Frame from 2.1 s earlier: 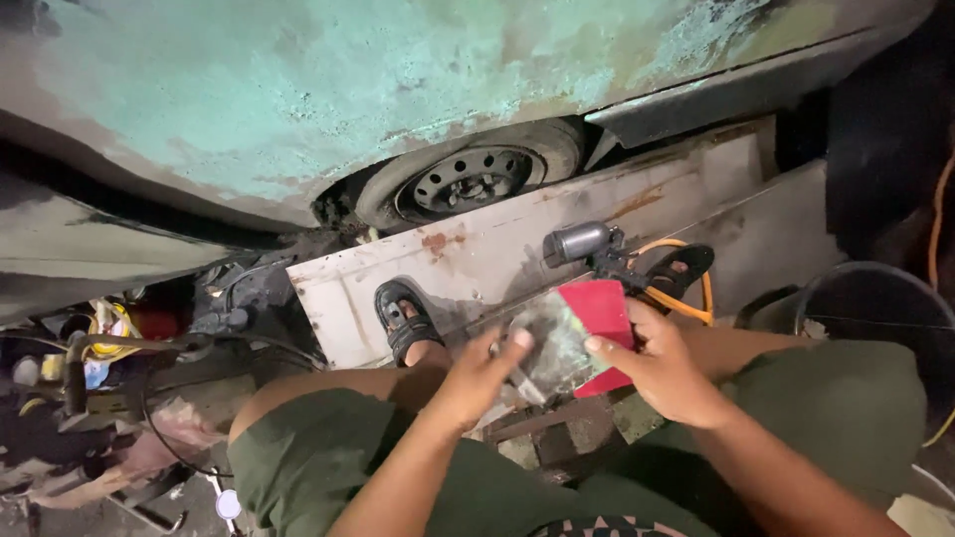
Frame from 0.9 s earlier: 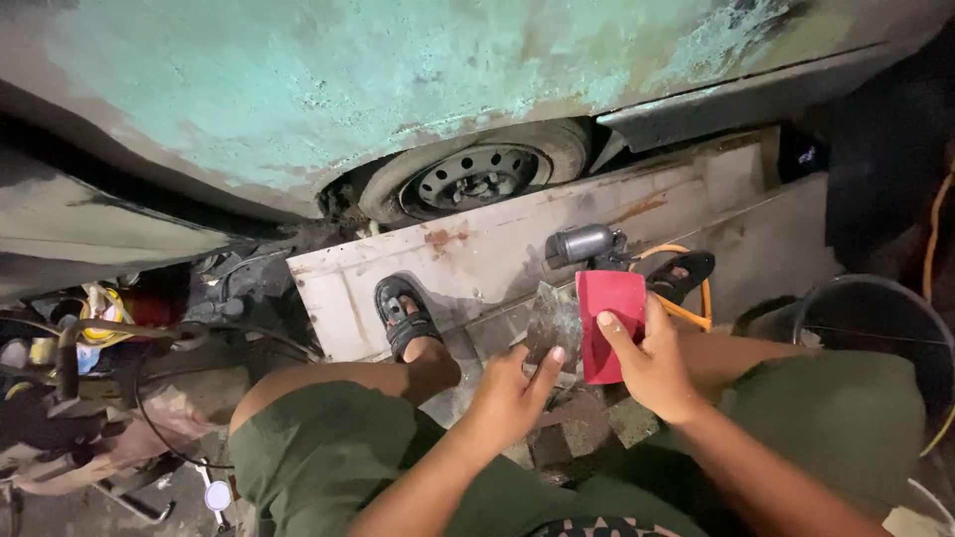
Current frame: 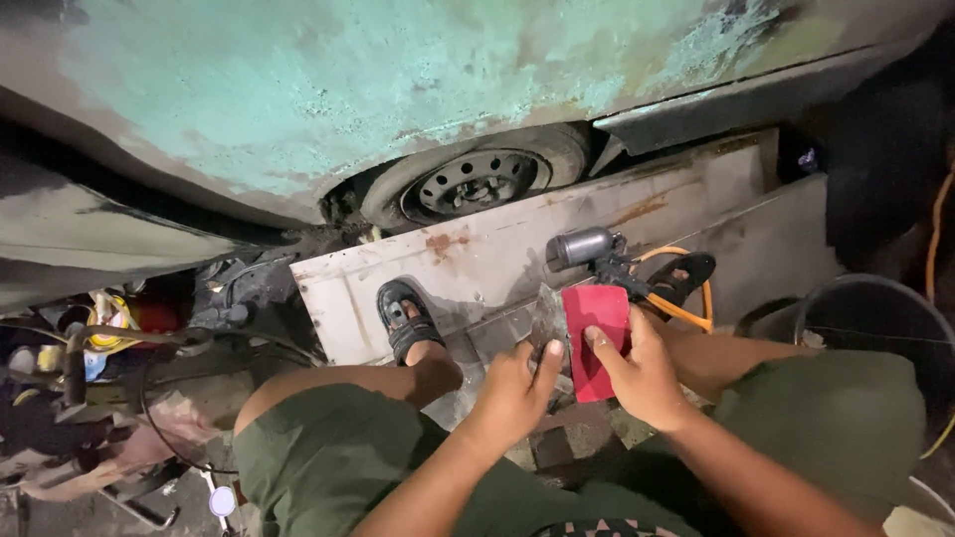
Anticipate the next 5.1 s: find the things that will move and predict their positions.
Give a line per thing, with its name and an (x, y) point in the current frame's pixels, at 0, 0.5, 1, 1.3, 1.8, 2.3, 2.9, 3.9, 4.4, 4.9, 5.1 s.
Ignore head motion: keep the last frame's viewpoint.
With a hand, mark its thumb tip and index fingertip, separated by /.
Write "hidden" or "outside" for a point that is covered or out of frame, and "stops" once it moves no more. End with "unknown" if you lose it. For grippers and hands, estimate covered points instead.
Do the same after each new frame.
red plastic spreader: (597, 342) (594, 346) (594, 361) (659, 305) (598, 346) (638, 315) (585, 339) (702, 68) (703, 99) (710, 74) (604, 125)
metal putty scraper: (546, 337) (544, 337) (552, 331) (531, 320) (533, 330) (507, 309) (508, 338) (454, 226) (477, 214) (473, 181) (455, 165)
left hand: (558, 349)/(533, 382) (549, 347)/(524, 382) (545, 345)/(529, 392) (522, 333)/(523, 352) (525, 336)/(522, 333) (508, 339)/(503, 361) (492, 324)/(482, 348) (469, 238)/(447, 242) (499, 222)/(463, 239) (478, 184)/(458, 210) (458, 158)/(452, 171)
right hand: (593, 331)/(595, 317) (589, 337)/(589, 319) (582, 361)/(592, 346) (648, 311)/(645, 297) (612, 359)/(584, 355) (647, 318)/(645, 302) (588, 351)/(570, 331) (704, 65)/(702, 63) (713, 82)/(725, 89) (711, 71)/(723, 71) (619, 111)/(610, 116)

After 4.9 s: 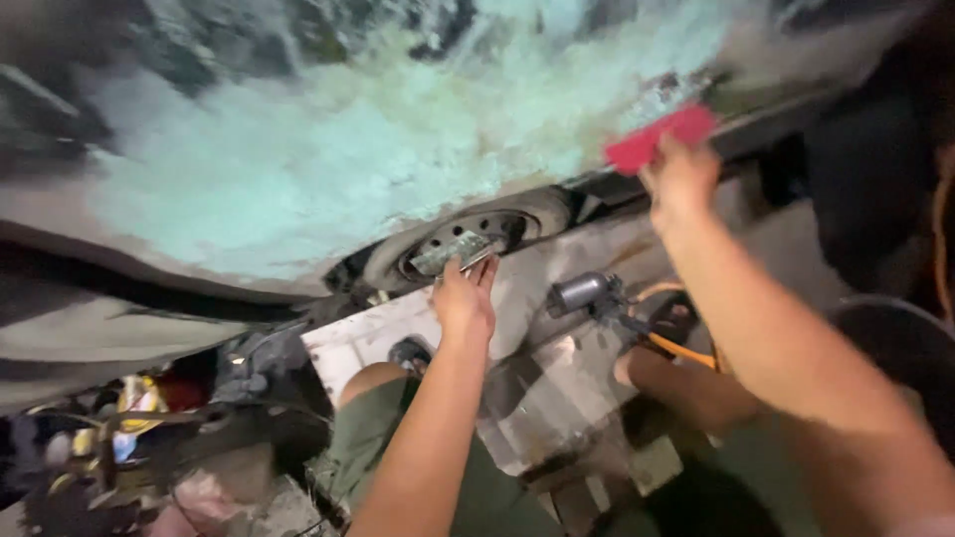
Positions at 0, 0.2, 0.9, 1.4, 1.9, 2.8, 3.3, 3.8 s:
red plastic spreader: (660, 139) (573, 188) (536, 185) (537, 99) (398, 164) (293, 181) (350, 219) (462, 301)
metal putty scraper: (454, 254) (437, 240) (418, 243) (278, 258) (342, 334) (305, 348) (306, 346) (328, 320)
left hand: (456, 258)/(444, 279) (437, 235)/(436, 244) (413, 242)/(414, 253) (282, 267)/(295, 262) (341, 341)/(352, 339) (296, 361)/(324, 370) (302, 360)/(330, 370) (331, 338)/(346, 353)
right hand: (658, 137)/(672, 134) (584, 175)/(577, 180) (534, 176)/(549, 172) (535, 112)/(542, 96) (403, 179)/(361, 167) (305, 175)/(294, 182) (352, 235)/(327, 230) (463, 308)/(462, 300)

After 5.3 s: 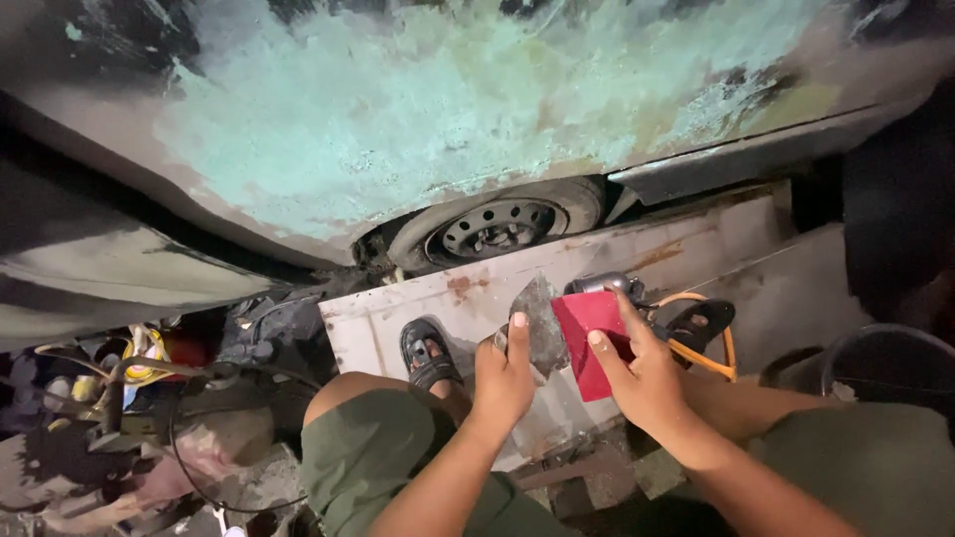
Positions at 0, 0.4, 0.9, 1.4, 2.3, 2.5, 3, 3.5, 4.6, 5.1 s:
red plastic spreader: (595, 343) (587, 351) (612, 341) (592, 345) (632, 342) (628, 343) (588, 379) (611, 355) (637, 334) (585, 369)
metal putty scraper: (536, 328) (532, 328) (531, 321) (533, 330) (533, 317) (534, 317) (529, 311) (528, 314) (572, 356) (545, 355)
left hand: (515, 319)/(523, 370) (514, 320)/(525, 372) (511, 320)/(506, 374) (511, 326)/(524, 379) (494, 315)/(492, 367) (493, 316)/(486, 368) (490, 318)/(489, 371) (493, 327)/(490, 375) (552, 347)/(524, 387) (562, 350)/(568, 364)
right hand: (591, 337)/(606, 291) (584, 344)/(597, 295) (607, 338)/(622, 288) (591, 335)/(605, 279) (630, 339)/(647, 280) (629, 336)/(642, 276) (591, 372)/(599, 313) (608, 353)/(620, 296) (644, 332)/(653, 273) (595, 359)/(600, 300)

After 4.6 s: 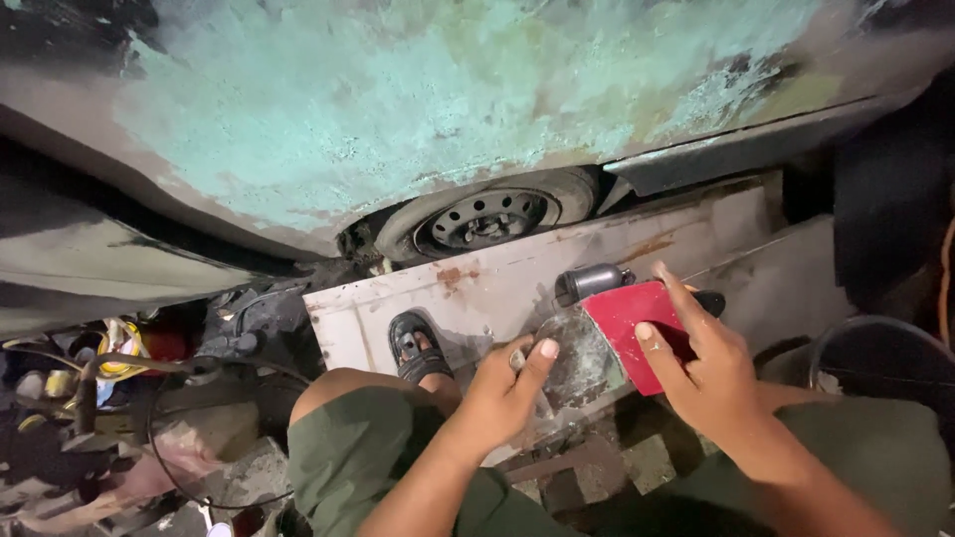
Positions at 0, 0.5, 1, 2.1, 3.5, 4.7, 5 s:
red plastic spreader: (639, 336) (585, 372) (593, 385) (569, 394) (665, 325) (621, 325) (617, 336)
metal putty scraper: (571, 358) (543, 358) (556, 349) (530, 328) (591, 333) (541, 346) (538, 347)
left hand: (551, 350)/(521, 391) (562, 353)/(567, 366) (556, 354)/(560, 378) (509, 341)/(512, 371) (559, 346)/(565, 313) (516, 339)/(517, 327) (525, 337)/(527, 325)
right hand: (647, 334)/(655, 272) (596, 362)/(601, 300) (591, 380)/(598, 316) (571, 387)/(572, 326) (628, 351)/(679, 290) (633, 322)/(626, 280) (630, 332)/(617, 298)

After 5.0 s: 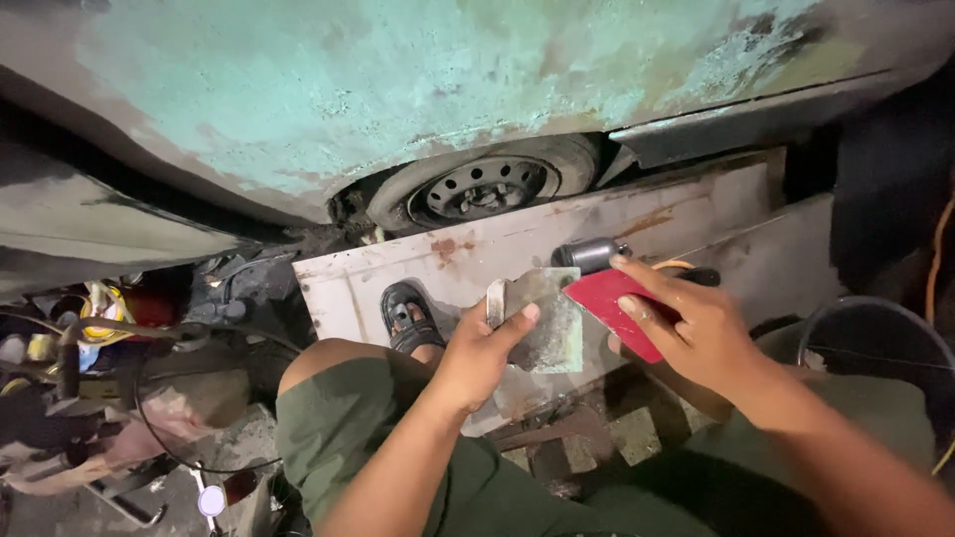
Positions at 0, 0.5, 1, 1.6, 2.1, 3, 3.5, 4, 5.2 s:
red plastic spreader: (619, 310) (625, 329) (621, 344) (630, 335) (620, 336) (612, 339) (621, 335) (610, 321) (591, 334)
metal putty scraper: (537, 319) (540, 315) (540, 312) (533, 285) (529, 292) (524, 291) (533, 285) (535, 291) (533, 297)
left hand: (524, 308)/(526, 297) (522, 304)/(525, 293) (532, 300)/(527, 287) (526, 286)/(519, 274) (513, 297)/(509, 284) (507, 298)/(518, 281) (522, 290)/(527, 277) (496, 306)/(498, 297) (499, 307)/(516, 299)
right hand: (632, 306)/(621, 271) (625, 324)/(620, 282) (622, 344)/(623, 299) (636, 324)/(649, 279) (620, 327)/(638, 281) (618, 332)/(639, 284) (626, 328)/(647, 278) (610, 314)/(630, 263) (595, 328)/(613, 278)

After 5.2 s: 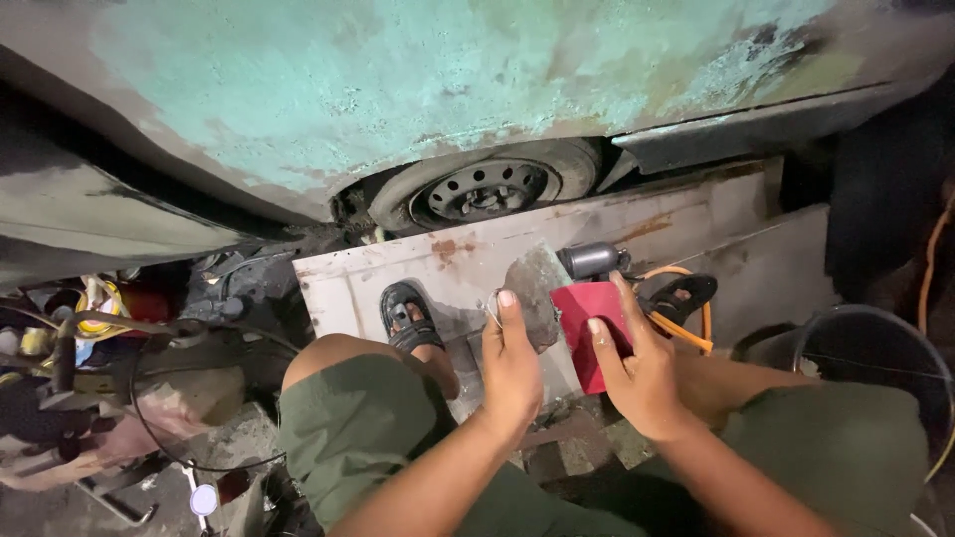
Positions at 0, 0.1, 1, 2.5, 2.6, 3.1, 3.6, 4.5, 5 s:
red plastic spreader: (592, 334) (589, 334) (613, 300) (684, 323) (680, 299) (629, 328) (638, 316) (688, 304) (641, 313)
metal putty scraper: (534, 297) (532, 297) (547, 294) (539, 292) (541, 296) (528, 296) (559, 297) (574, 333) (539, 306)
left hand: (501, 306)/(517, 299) (498, 302)/(519, 298) (493, 313)/(519, 306) (490, 281)/(490, 289) (506, 281)/(500, 293) (491, 277)/(507, 275) (540, 313)/(540, 331) (553, 321)/(546, 323) (494, 296)/(500, 294)
right hand: (596, 328)/(614, 279) (594, 330)/(612, 282) (611, 297)/(636, 253) (695, 325)/(712, 269) (692, 317)/(690, 292) (645, 348)/(630, 330) (650, 343)/(648, 320) (686, 312)/(693, 289) (662, 341)/(658, 326)

